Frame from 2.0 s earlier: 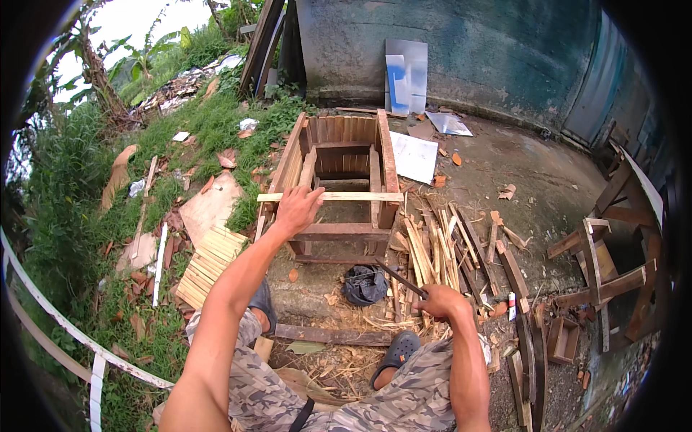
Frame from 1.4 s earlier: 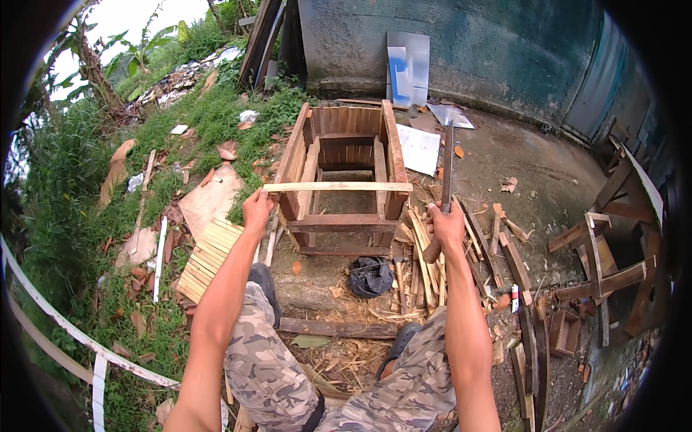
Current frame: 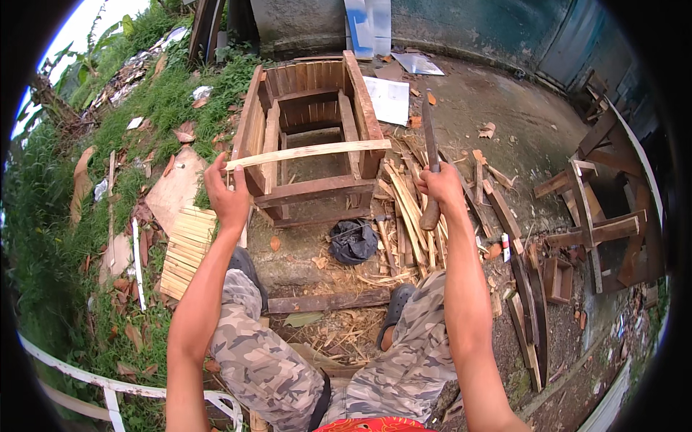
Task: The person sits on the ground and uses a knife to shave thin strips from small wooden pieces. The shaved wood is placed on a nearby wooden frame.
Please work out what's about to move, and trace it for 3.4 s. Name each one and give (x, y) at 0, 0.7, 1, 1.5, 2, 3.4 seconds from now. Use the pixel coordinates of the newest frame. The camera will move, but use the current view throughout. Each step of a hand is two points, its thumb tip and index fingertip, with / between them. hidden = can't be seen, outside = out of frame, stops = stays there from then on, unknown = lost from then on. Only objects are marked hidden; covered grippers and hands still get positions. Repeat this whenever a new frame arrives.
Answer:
machete with dark blade: (431, 154) (475, 216) (465, 196) (468, 204) (439, 189) (344, 288)
pale wooden slat: hidden hidden (396, 219) (396, 239) (390, 247) (298, 315)
left hand: (240, 172)/(226, 160) (408, 246)/(403, 251) (413, 247)/(402, 251) (402, 247)/(389, 250) (373, 287)/(364, 269) (288, 313)/(289, 309)
right hand: (425, 175)/(426, 171) (482, 240)/(482, 245) (464, 225)/(474, 223) (469, 228)/(472, 238) (424, 200)/(425, 203) (350, 321)/(355, 308)

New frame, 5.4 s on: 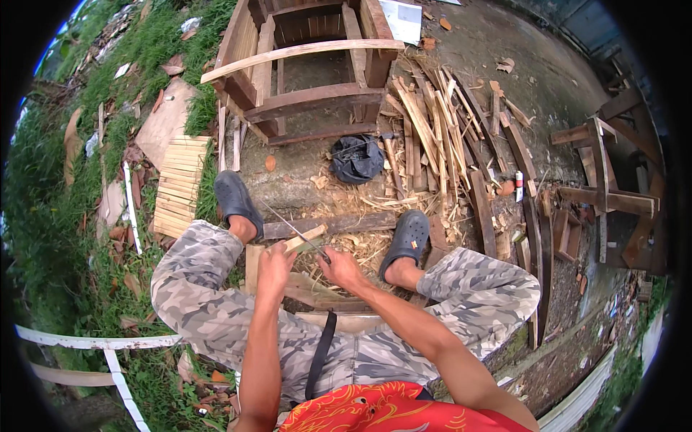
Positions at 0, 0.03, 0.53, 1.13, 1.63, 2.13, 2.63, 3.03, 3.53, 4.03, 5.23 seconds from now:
machete with dark blade: (302, 237) (300, 236) (311, 224) (328, 234) (327, 227) (326, 236) (295, 233) (304, 234) (335, 235) (335, 237) (299, 228)
pale wooden slat: (298, 241) (298, 241) (297, 239) (295, 239) (295, 239) (297, 238) (296, 238) (296, 239) (298, 241) (312, 250) (290, 232)
left hand: (279, 242)/(283, 242) (279, 242)/(283, 241) (275, 244)/(280, 239) (275, 242)/(281, 237) (272, 246)/(278, 239) (274, 248)/(279, 240) (272, 248)/(279, 239) (272, 247)/(279, 239) (279, 253)/(283, 242) (302, 275)/(299, 259) (254, 242)/(264, 241)

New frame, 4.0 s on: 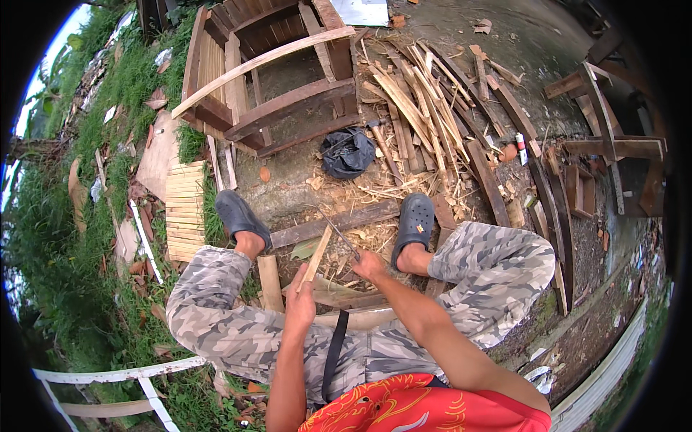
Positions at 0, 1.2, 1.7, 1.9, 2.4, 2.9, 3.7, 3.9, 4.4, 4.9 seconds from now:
machete with dark blade: (343, 238) (303, 237) (314, 238) (318, 235) (339, 240) (341, 243) (348, 242) (305, 237) (279, 248) (320, 238)
pale wooden slat: (316, 257) (292, 244) stops
left hand: (309, 284)/(305, 268) (258, 259)/(269, 256) (257, 261)/(269, 257) (259, 261)/(271, 257) (264, 262)/(274, 257) (265, 261)/(275, 256) (260, 257)/(276, 252) (262, 256)/(278, 252) (258, 257)/(275, 253) (266, 261)/(280, 257)
right hand: (351, 261)/(355, 256) (325, 258)/(331, 257) (340, 256)/(345, 258) (342, 260)/(348, 260) (346, 259)/(352, 259) (354, 266)/(360, 264) (360, 266)/(365, 266) (330, 263)/(336, 260) (314, 267)/(318, 262) (339, 261)/(344, 261)

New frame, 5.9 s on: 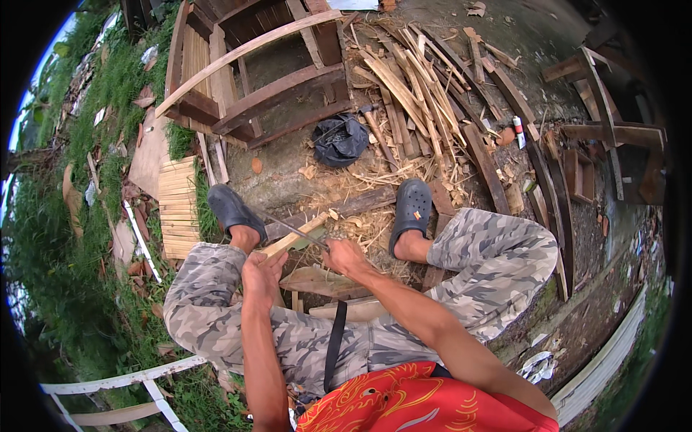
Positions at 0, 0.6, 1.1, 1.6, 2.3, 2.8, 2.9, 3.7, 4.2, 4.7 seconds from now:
machete with dark blade: (298, 231) (343, 230) (351, 223) hidden hidden (354, 200) (345, 206) (334, 229) (312, 211) (331, 225)
pale wooden slat: (289, 239) (290, 238) (282, 231) (288, 218) (245, 223) (281, 227) (283, 226) (293, 243) (283, 239) (284, 232)
left hand: (262, 254)/(277, 247) (266, 249)/(278, 243) (242, 219)/(251, 212) (288, 215)/(291, 217) (236, 222)/(243, 218) (275, 220)/(277, 220) (278, 219)/(280, 217) (292, 242)/(289, 234) (280, 238)/(280, 231) (283, 229)/(282, 225)
right hand: (327, 253)/(333, 250) (356, 254)/(362, 253) (371, 246)/(375, 245) (384, 239)/(392, 235) (379, 238)/(389, 237) (364, 231)/(374, 234) (358, 235)/(367, 233) (346, 249)/(354, 248) (333, 239)/(340, 238) (344, 247)/(351, 246)

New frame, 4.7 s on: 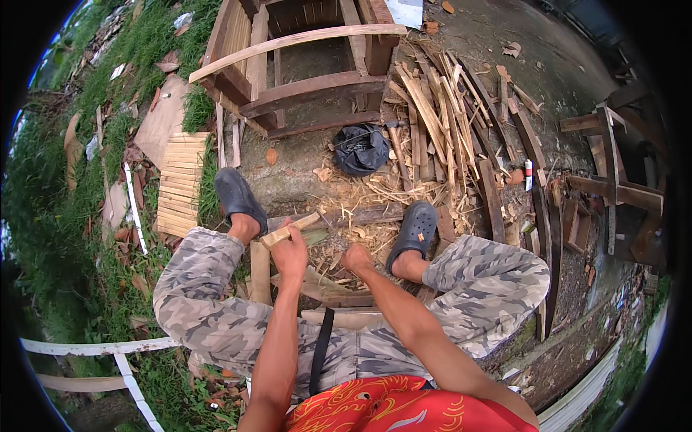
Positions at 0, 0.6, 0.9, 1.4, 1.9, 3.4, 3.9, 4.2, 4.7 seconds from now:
machete with dark blade: (333, 230) (332, 227) (332, 231) (332, 228) (326, 220) (347, 231) (326, 222) (339, 235) (324, 206)
left hand: (290, 226)/(289, 222) (282, 226)/(282, 219) (271, 231)/(272, 224) (274, 229)/(276, 225) (270, 231)/(275, 227) (281, 230)/(282, 225) (282, 231)/(285, 226) (274, 231)/(279, 228) (275, 231)/(278, 227)
right hand: (342, 254)/(349, 255) (345, 256)/(349, 255) (343, 254)/(348, 254) (341, 254)/(348, 253) (341, 256)/(348, 251) (353, 257)/(361, 255) (337, 251)/(346, 249) (356, 263)/(364, 260) (337, 240)/(348, 241)

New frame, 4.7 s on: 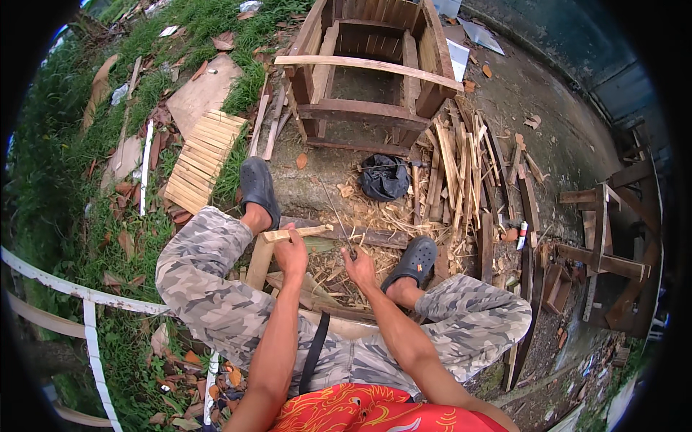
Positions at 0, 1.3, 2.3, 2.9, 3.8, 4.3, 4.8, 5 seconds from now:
machete with dark blade: (338, 220) (336, 214) (340, 254) (336, 250) (341, 250) (424, 170) (391, 194) (388, 195)
pale wooden slat: (296, 232) (294, 233) (287, 243) (290, 239) (271, 227) (304, 213) (352, 236) (349, 242)
left hand: (291, 229)/(293, 226) (292, 230)/(294, 226) (284, 241)/(285, 237) (290, 237)/(290, 234) (259, 222)/(262, 218) (279, 177)/(280, 168) (351, 177)/(348, 184) (331, 218)/(331, 218)
right hand: (343, 254)/(351, 259) (338, 246)/(348, 252) (342, 275)/(348, 278) (340, 272)/(348, 276) (362, 279)/(366, 280) (421, 216)/(424, 232) (352, 256)/(366, 252) (348, 249)/(360, 250)

